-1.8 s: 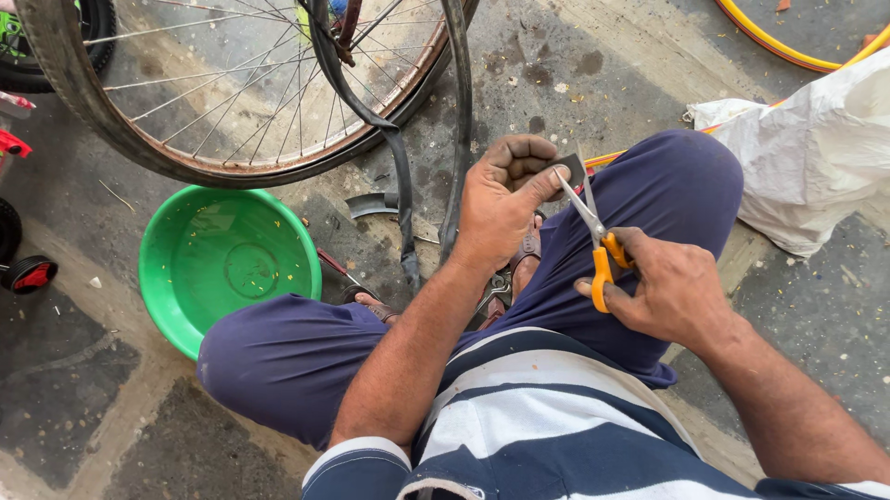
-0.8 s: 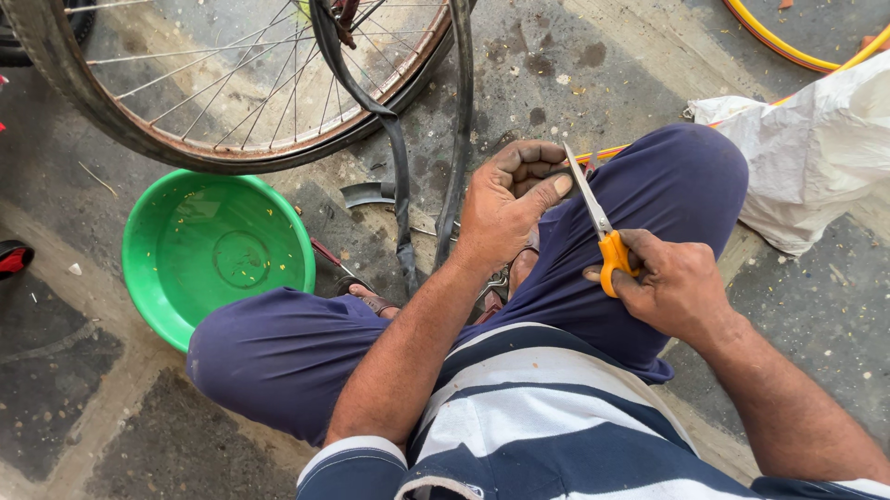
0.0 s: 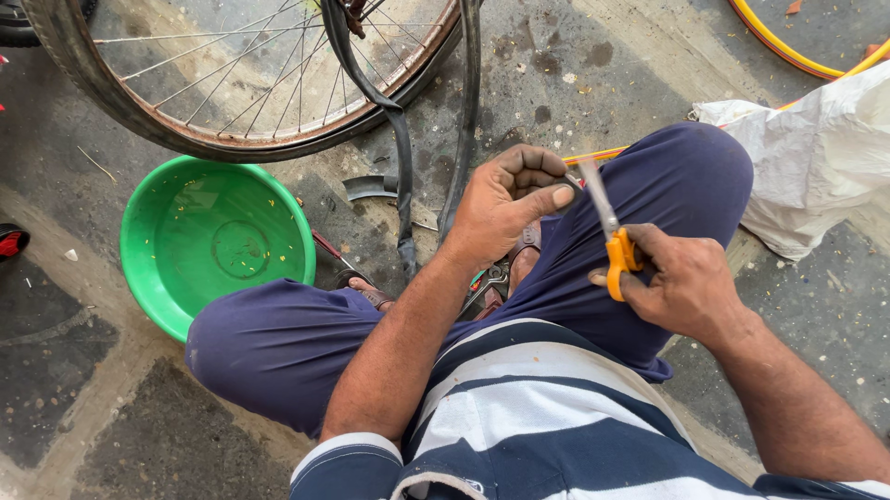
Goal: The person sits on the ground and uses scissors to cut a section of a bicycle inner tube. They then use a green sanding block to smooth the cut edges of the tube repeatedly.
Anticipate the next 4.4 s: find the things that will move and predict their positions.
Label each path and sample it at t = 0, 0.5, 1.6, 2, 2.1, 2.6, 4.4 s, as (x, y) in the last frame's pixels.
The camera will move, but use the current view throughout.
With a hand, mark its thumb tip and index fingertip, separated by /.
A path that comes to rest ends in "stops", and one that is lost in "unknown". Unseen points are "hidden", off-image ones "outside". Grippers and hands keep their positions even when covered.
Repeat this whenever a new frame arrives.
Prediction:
orange-handled scissors: (612, 232) (596, 235) (597, 232) (592, 244) (592, 245) (815, 191) hidden
small black rubber patch: (572, 181) (554, 186) (538, 179) (525, 203) (526, 203) (508, 194) hidden
black bicycle inner tube: (405, 187) (405, 187) (405, 187) (405, 187) (405, 187) (405, 187) (380, 187)
left hand: (564, 192)/(560, 168) (565, 203)/(548, 173) (559, 199)/(542, 149) (554, 234)/(557, 139) (557, 233)/(555, 136) (521, 207)/(522, 177) (417, 174)/(390, 157)
right hand: (605, 275)/(625, 231) (597, 284)/(616, 239) (595, 286)/(616, 233) (601, 292)/(616, 247) (603, 291)/(616, 249) (798, 196)/(799, 184) unknown

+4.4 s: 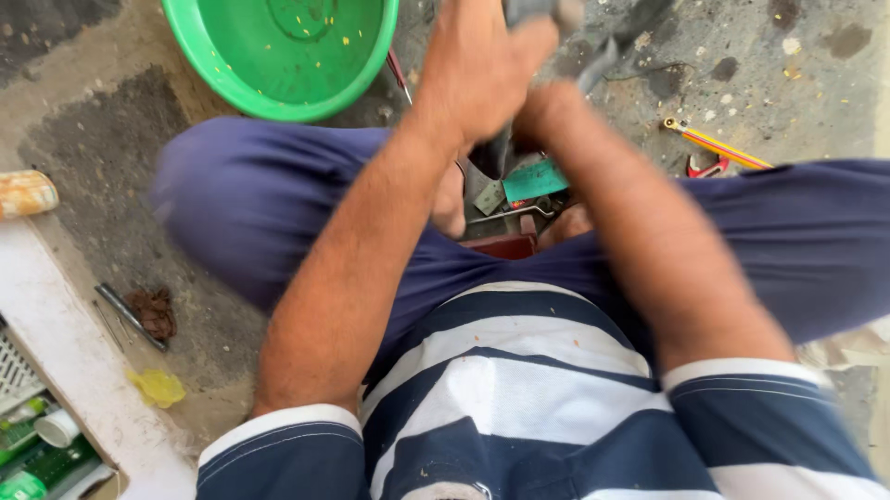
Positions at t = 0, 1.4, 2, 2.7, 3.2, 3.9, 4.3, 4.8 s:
black bicycle inner tube: (517, 42) outside outside outside (629, 25) (664, 59) (633, 67) (606, 86)
green sanding block: (526, 183) outside (564, 33) (675, 4) outside outside (670, 14) (601, 61)
left hand: (534, 40)/outside (519, 66)/(534, 41) (527, 29)/(567, 50) (558, 80)/outside (548, 137)/(547, 67) (558, 123)/(589, 139) (559, 131)/(572, 107) (554, 130)/(565, 108)

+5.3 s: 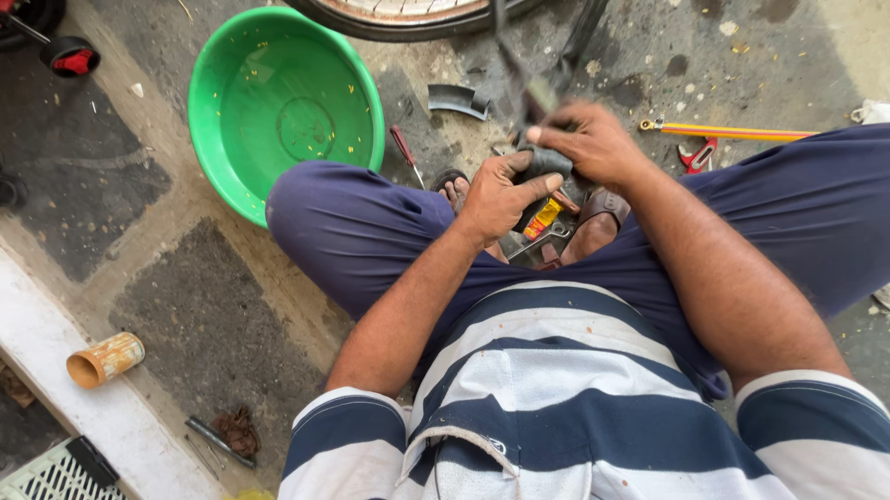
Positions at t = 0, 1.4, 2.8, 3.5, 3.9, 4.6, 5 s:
black bicycle inner tube: (542, 160) (530, 116) (539, 111) (540, 126) (542, 109) stops
green sanding block: (545, 108) (577, 112) (562, 155) (581, 133) (569, 154) (578, 157) (576, 155)
left hand: (555, 183)/(559, 175) (540, 167)/(545, 154) (543, 175)/(556, 155) (542, 175)/(557, 156) (546, 176)/(560, 159) (547, 170)/(556, 157) (550, 165)/(550, 159)
right hand: (537, 128)/(545, 129) (568, 117)/(598, 58) (556, 146)/(583, 83) (561, 154)/(585, 98) (567, 147)/(594, 83) (574, 147)/(602, 91) (568, 152)/(599, 91)

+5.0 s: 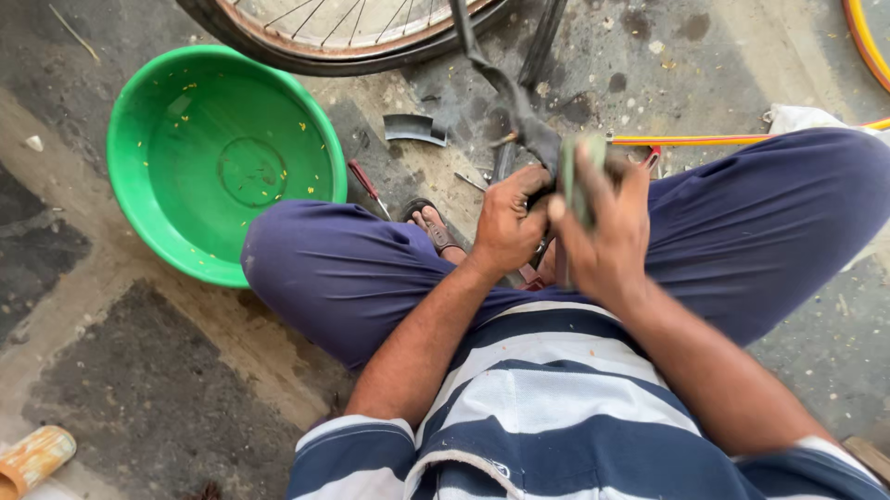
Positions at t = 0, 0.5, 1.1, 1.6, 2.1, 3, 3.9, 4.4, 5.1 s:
green sanding block: (583, 181) (600, 93) (580, 186) (602, 121) (650, 83) (605, 140) (634, 81) (571, 190) (601, 166)
left hand: (554, 193)/(553, 186) (555, 202)/(560, 181) (554, 199)/(558, 179) (555, 198)/(557, 189) (554, 206)/(564, 184) (558, 213)/(562, 193) (557, 197)/(554, 191) (554, 203)/(556, 178) (549, 203)/(558, 178)
right hand: (571, 178)/(601, 116) (576, 128)/(604, 72) (575, 186)/(587, 125) (580, 146)/(607, 88) (602, 139)/(631, 70) (581, 166)/(611, 107) (588, 128)/(627, 66) (566, 181)/(589, 122) (587, 168)/(615, 107)

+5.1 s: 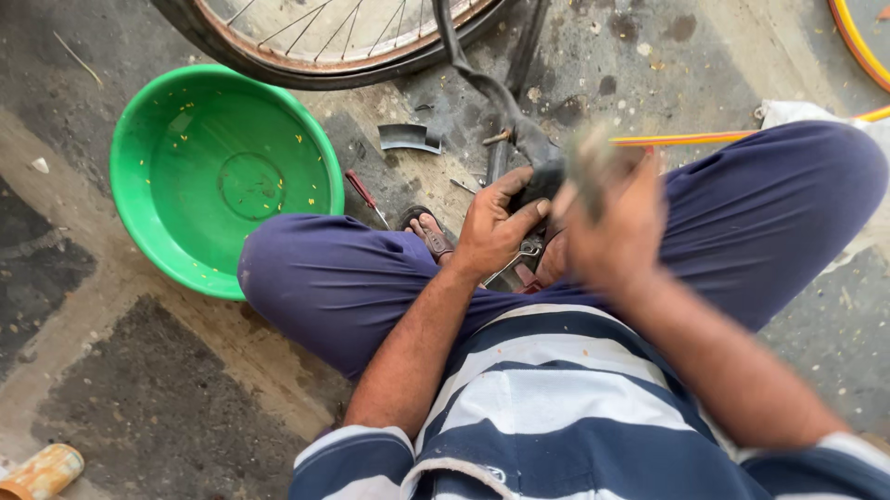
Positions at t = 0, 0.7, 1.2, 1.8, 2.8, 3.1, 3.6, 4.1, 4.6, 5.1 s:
black bicycle inner tube: (540, 156) (498, 147) (518, 80) (556, 113) (529, 193) (515, 197) (497, 177) (521, 168) (507, 170) (514, 177)
green sanding block: (591, 169) (608, 39) (585, 66) (600, 73) (568, 124) (553, 125) (586, 77) (592, 54) (546, 51) (507, 50)
left hand: (545, 208)/(552, 183) (512, 190)/(517, 161) (532, 121)/(525, 86) (522, 134)/(521, 86) (518, 208)/(518, 211) (511, 212)/(513, 204) (484, 187)/(498, 186) (511, 200)/(526, 186) (517, 209)/(522, 186) (515, 206)/(527, 189)
right hand: (579, 173)/(601, 113) (575, 88)/(588, 42) (521, 137)/(555, 88) (582, 140)/(588, 117) (567, 184)/(561, 161) (544, 184)/(543, 161) (557, 135)/(565, 116) (576, 104)/(569, 91) (538, 60)/(536, 55) (543, 116)/(523, 92)

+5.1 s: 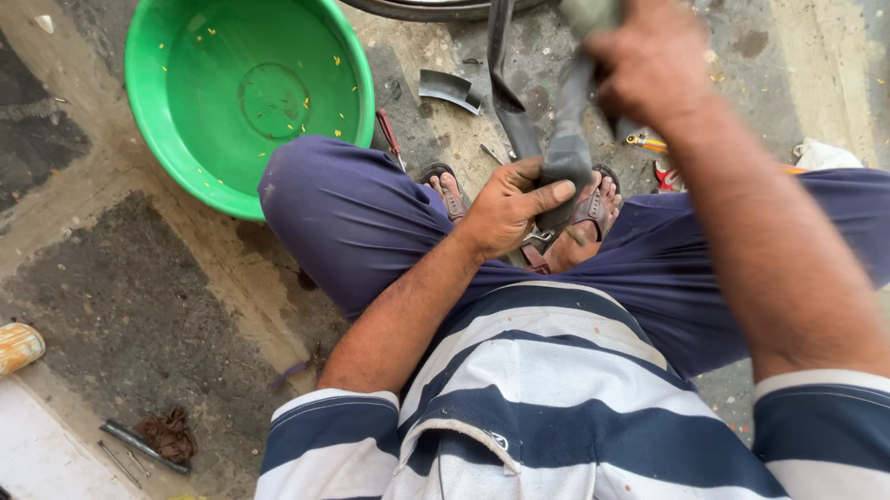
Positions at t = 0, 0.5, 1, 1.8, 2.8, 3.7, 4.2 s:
black bicycle inner tube: (563, 156) (552, 145) (550, 142) (568, 142) (569, 138) (572, 134) (577, 138)
green sanding block: (592, 17) (642, 119) (600, 146) (635, 99) (609, 171) (644, 71) (663, 119)
right hand: (608, 99)/(594, 68) (612, 156)/(644, 90) (581, 160)/(615, 96) (604, 122)/(648, 65) (599, 172)/(638, 113) (611, 120)/(654, 59) (617, 148)/(655, 86)

